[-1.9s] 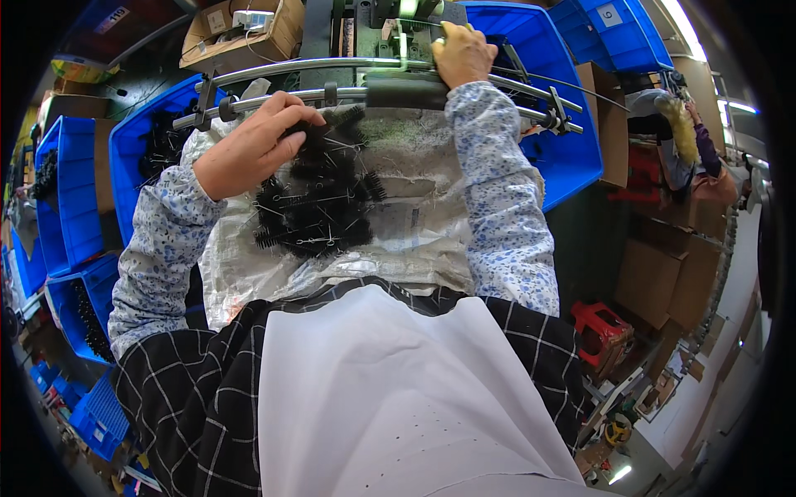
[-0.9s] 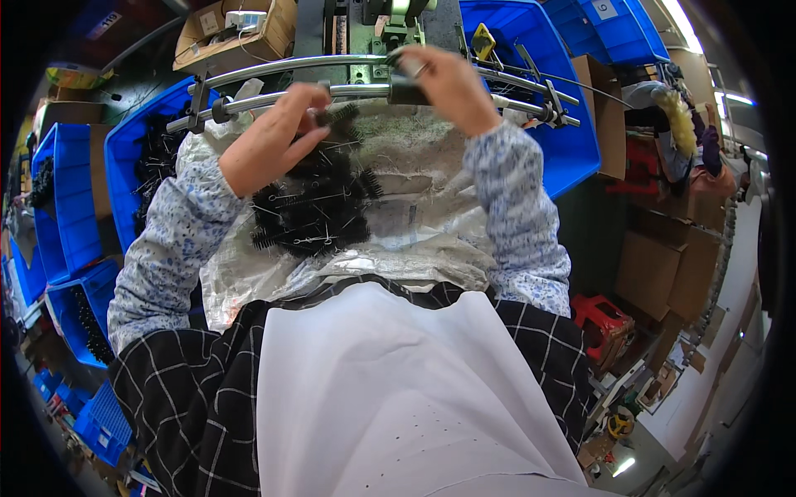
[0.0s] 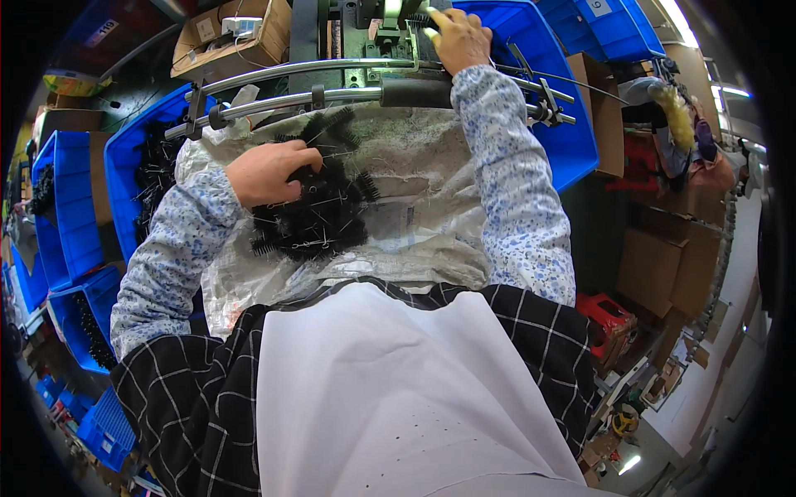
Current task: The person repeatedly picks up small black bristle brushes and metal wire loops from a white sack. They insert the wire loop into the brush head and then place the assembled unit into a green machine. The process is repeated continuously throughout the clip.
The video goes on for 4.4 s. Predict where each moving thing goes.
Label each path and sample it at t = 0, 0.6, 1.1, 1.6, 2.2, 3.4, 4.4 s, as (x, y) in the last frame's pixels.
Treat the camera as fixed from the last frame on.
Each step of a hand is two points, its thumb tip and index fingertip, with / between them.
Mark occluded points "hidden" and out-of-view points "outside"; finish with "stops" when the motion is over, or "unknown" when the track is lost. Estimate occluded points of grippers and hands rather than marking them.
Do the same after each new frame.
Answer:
sliding carriage with dark cylindrical sleeve: (419, 93) (361, 93) (432, 91) (422, 93) (422, 93) (410, 93) (426, 93)
black bristle brush with wire stem: (419, 20) (369, 21) (432, 23) hidden hidden hidden hidden
black bristle brush with wire stem: (302, 173) (295, 145) (290, 133) (355, 114) (427, 26) (411, 22) hidden
black bristle brush with wire stem: hidden hidden hidden hidden hidden (306, 146) (319, 125)
left hand: (292, 187)/(312, 165) (284, 161)/(303, 133) (268, 134)/(281, 117) (329, 120)/(338, 104) (289, 228)/(293, 198) (313, 161)/(312, 138) (313, 138)/(326, 119)
right hand: (432, 30)/(435, 13) (395, 38)/(404, 21) (458, 29)/(463, 21) (416, 66)/(413, 62) (449, 35)/(443, 21) (433, 38)/(442, 19) (504, 25)/(500, 17)

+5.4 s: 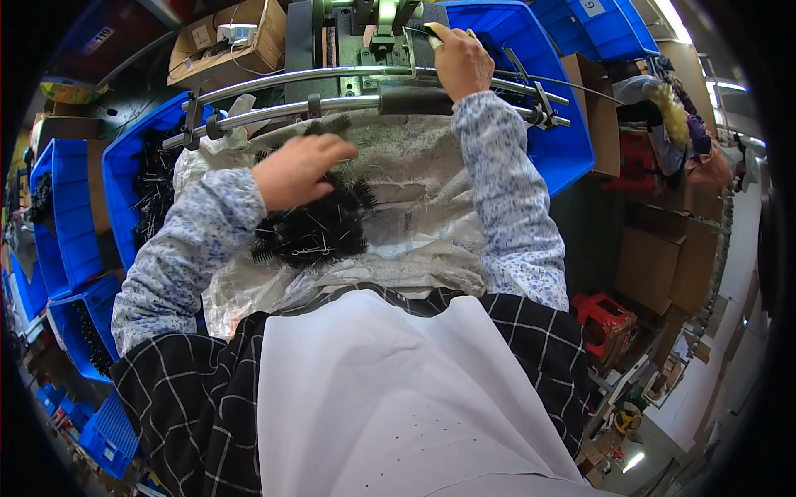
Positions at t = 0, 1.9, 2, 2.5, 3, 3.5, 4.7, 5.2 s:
sliding carriage with dark cylindrical sleeve: (418, 99) (380, 100) (388, 101) (418, 101) (418, 101) (418, 101) (359, 100) (425, 98)
black bristle brush with wire stem: (418, 34) (381, 29) (390, 29) hidden hidden hidden hidden hidden
black bristle brush with wire stem: hidden (309, 161) (305, 159) (321, 136) (403, 55) (412, 32) (364, 27) (421, 28)
black bristle brush with wire stem: hidden hidden hidden hidden hidden (363, 186) (327, 143) (339, 128)
left hand: (330, 183)/(354, 151) (304, 177)/(314, 151) (299, 174)/(310, 148) (306, 143)/(320, 119) (353, 144)/(364, 115) (349, 207)/(361, 197) (326, 160)/(338, 133) (337, 146)/(348, 125)
right hand: (437, 40)/(433, 27) (405, 41)/(412, 32) (414, 42)/(420, 30) (495, 30)/(492, 22) (412, 71)/(414, 53) (426, 38)/(421, 24) (394, 43)/(402, 24) (451, 33)/(452, 29)

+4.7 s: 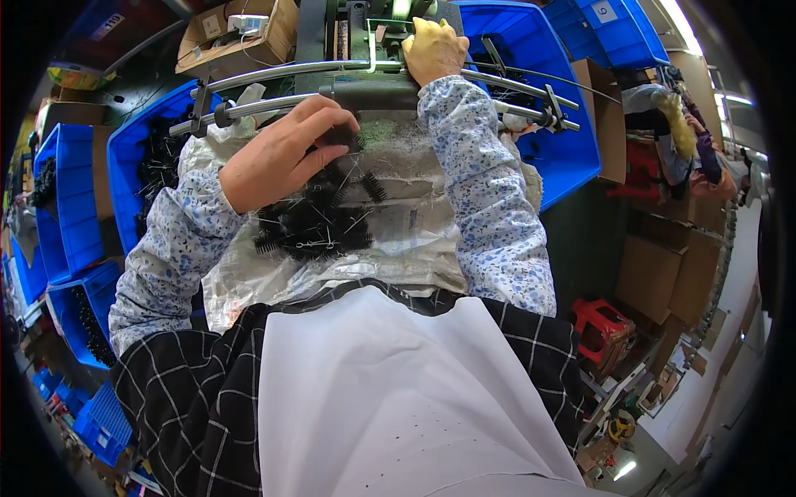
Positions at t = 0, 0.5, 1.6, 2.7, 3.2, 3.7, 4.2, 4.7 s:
sliding carriage with dark cylindrical sleeve: (371, 94) (437, 96) (423, 97) (371, 92) (439, 95) (431, 98) stops
black bristle brush with wire stem: (379, 22) (436, 26) hidden hidden hidden hidden hidden hidden
black bristle brush with wire stem: (338, 135) (351, 121) (425, 28) (383, 20) (438, 26) hidden hidden hidden
black bristle brush with wire stem: (372, 186) (372, 186) hidden (339, 127) (348, 125) (396, 111) (412, 48) (423, 25)
left hand: (336, 153)/(349, 127) (347, 139)/(360, 119) (375, 192)/(388, 185) (332, 147)/(352, 115) (334, 134)/(346, 109) (378, 115)/(380, 93) (350, 155)/(357, 132) (331, 207)/(335, 186)
right hand: (409, 40)/(417, 22) (466, 33)/(467, 29) (439, 36)/(435, 22) (407, 37)/(417, 25) (466, 31)/(469, 28) (402, 95)/(392, 91) (414, 62)/(412, 50) (438, 31)/(431, 20)

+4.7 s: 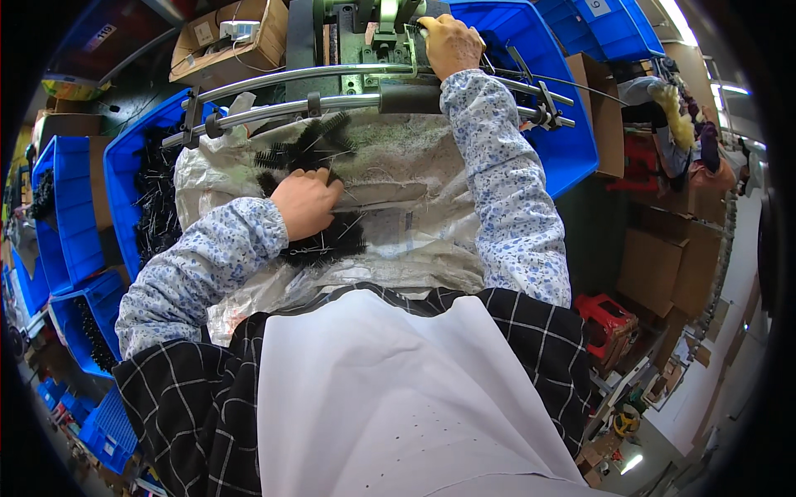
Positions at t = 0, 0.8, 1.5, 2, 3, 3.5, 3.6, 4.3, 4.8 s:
sliding carriage with dark cylindrical sleeve: (415, 98) (409, 97) (419, 98) (426, 100) (426, 100) (414, 99) (398, 99) (437, 96) (425, 96)
black bristle brush with wire stem: hidden (326, 177) (301, 138) (348, 120) (416, 26) (416, 25) (400, 25) (434, 28) hidden
black bristle brush with wire stem: hidden hidden hidden hidden (309, 202) (303, 171) (302, 167) (292, 132) (342, 108)
left hand: (326, 212)/(330, 191) (310, 193)/(318, 166) (306, 155)/(310, 126) (339, 132)/(345, 108) (303, 216)/(310, 190) (306, 189)/(313, 155) (305, 184)/(316, 153) (293, 146)/(303, 128) (345, 118)/(353, 101)
right hand: (427, 30)/(420, 19) (433, 43)/(443, 25) (439, 40)/(445, 25) (482, 47)/(489, 30) (429, 33)/(425, 23) (435, 45)/(444, 29) (425, 42)/(432, 30) (461, 32)/(463, 25) (414, 81)/(406, 65)

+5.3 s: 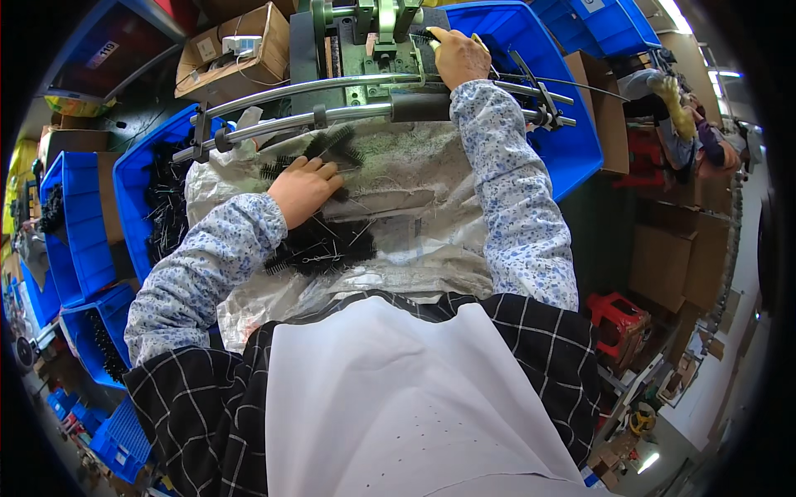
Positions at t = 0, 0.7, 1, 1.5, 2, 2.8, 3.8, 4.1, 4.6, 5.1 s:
sliding carriage with dark cylindrical sleeve: (427, 107) (423, 106) (382, 109) (425, 106) (427, 105) (427, 105) (362, 108) (418, 107) stops
black bristle brush with wire stem: (420, 34) (420, 34) (384, 35) (420, 34) hidden hidden hidden hidden hidden hidden
black bristle brush with wire stem: (336, 190) (342, 193) (340, 181) (310, 154) (358, 126) (418, 34) (369, 36) (417, 33) hidden hidden
black bristle brush with wire stem: hidden hidden hidden hidden hidden hidden (316, 151) (307, 149) (355, 125) (417, 36)
left hand: (319, 192)/(334, 180) (330, 202)/(336, 180) (331, 191)/(338, 171) (309, 165)/(312, 150) (345, 138)/(347, 124) (304, 206)/(309, 175) (319, 164)/(322, 143) (302, 155)/(307, 137) (330, 132)/(335, 114) (343, 167)/(356, 136)
right hand: (439, 42)/(432, 29) (439, 49)/(447, 34) (405, 47)/(412, 40) (440, 46)/(443, 36) (472, 43)/(476, 28) (432, 39)/(427, 25) (396, 47)/(403, 42) (437, 49)/(440, 33) (488, 36)/(498, 19) (437, 45)/(431, 30)

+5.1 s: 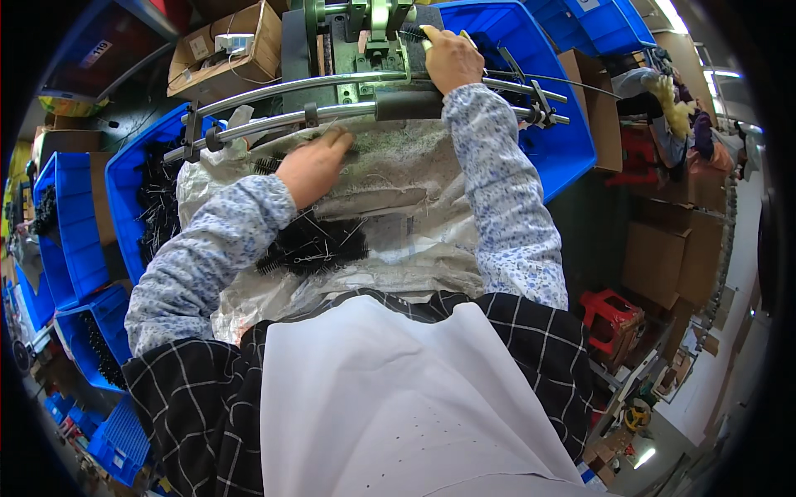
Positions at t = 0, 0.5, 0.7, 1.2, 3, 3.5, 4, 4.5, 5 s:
sliding carriage with dark cylindrical sleeve: (413, 106) (413, 106) (413, 106) (380, 108) (412, 104) (410, 106) (357, 109) (424, 103) (412, 104)
black bristle brush with wire stem: (412, 35) (408, 38) (408, 33) (382, 35) hidden hidden hidden hidden hidden
black bristle brush with wire stem: hidden hidden (338, 156) (310, 142) (406, 35) (409, 32) (364, 34) (417, 32) hidden
black bristle brush with wire stem: hidden hidden hidden hidden hidden (303, 148) (305, 137) (302, 136) (355, 117)
left hand: (336, 165)/(349, 134) (332, 169)/(341, 150) (338, 170)/(342, 147) (314, 157)/(314, 133) (282, 174)/(296, 152) (303, 158)/(302, 138) (299, 148)/(301, 124) (297, 150)/(306, 123) (354, 132)/(359, 106)
right hand: (432, 43)/(427, 29) (424, 40)/(415, 28) (419, 39)/(413, 24) (404, 48)/(410, 33) (424, 39)/(418, 30) (427, 45)/(434, 25) (392, 45)/(399, 40) (448, 38)/(446, 30) (395, 95)/(393, 76)

